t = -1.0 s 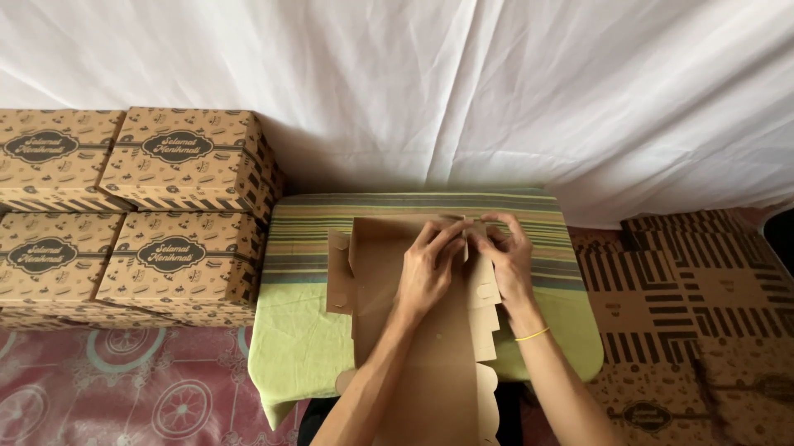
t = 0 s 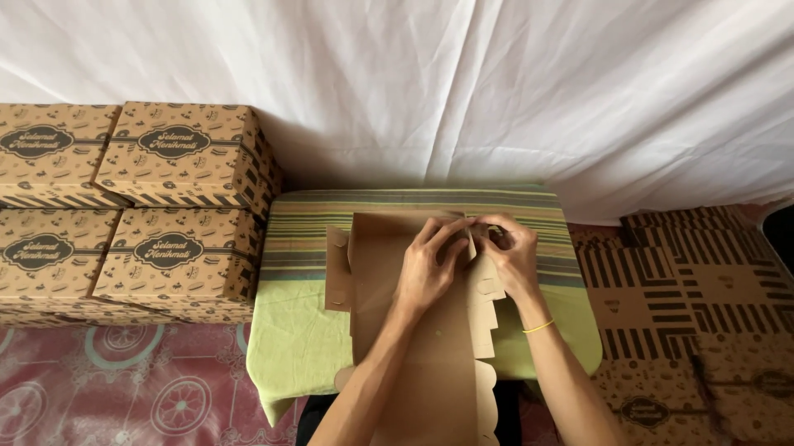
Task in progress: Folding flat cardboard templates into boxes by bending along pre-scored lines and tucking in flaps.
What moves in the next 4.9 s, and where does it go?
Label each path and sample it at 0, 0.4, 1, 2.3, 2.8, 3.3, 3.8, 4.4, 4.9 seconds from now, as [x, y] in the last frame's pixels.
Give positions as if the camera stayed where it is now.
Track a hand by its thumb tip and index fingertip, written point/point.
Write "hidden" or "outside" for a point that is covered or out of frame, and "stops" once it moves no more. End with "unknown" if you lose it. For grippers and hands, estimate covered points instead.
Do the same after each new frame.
left hand: [468, 240]/[474, 220] [467, 243]/[475, 222] [471, 245]/[470, 216] [478, 253]/[478, 220] [484, 258]/[486, 218] [455, 236]/[453, 199] [456, 229]/[432, 190] [450, 230]/[449, 221] [452, 228]/[444, 220]
right hand: [472, 235]/[474, 220] [474, 235]/[476, 222] [476, 235]/[475, 219] [476, 232]/[476, 219] [485, 226]/[480, 216] [459, 245]/[467, 208] [455, 250]/[457, 227] [456, 250]/[462, 230] [468, 251]/[457, 226]

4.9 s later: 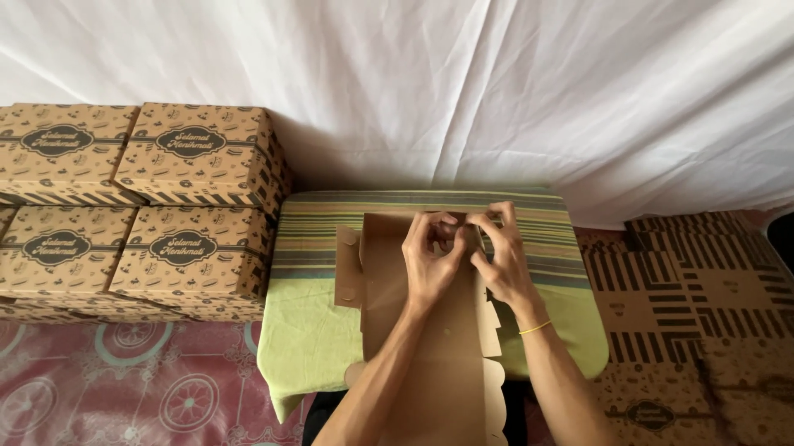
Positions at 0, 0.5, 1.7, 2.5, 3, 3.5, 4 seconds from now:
left hand: [461, 229]/[453, 221] [458, 234]/[464, 230] [358, 242]/[357, 210] [360, 234]/[363, 217] [376, 229]/[375, 219] stops
right hand: [476, 252]/[465, 227] [471, 247]/[465, 215] [488, 243]/[472, 222] [380, 236]/[368, 214] [387, 229]/[371, 217] [376, 235]/[368, 217] [383, 234]/[373, 216]

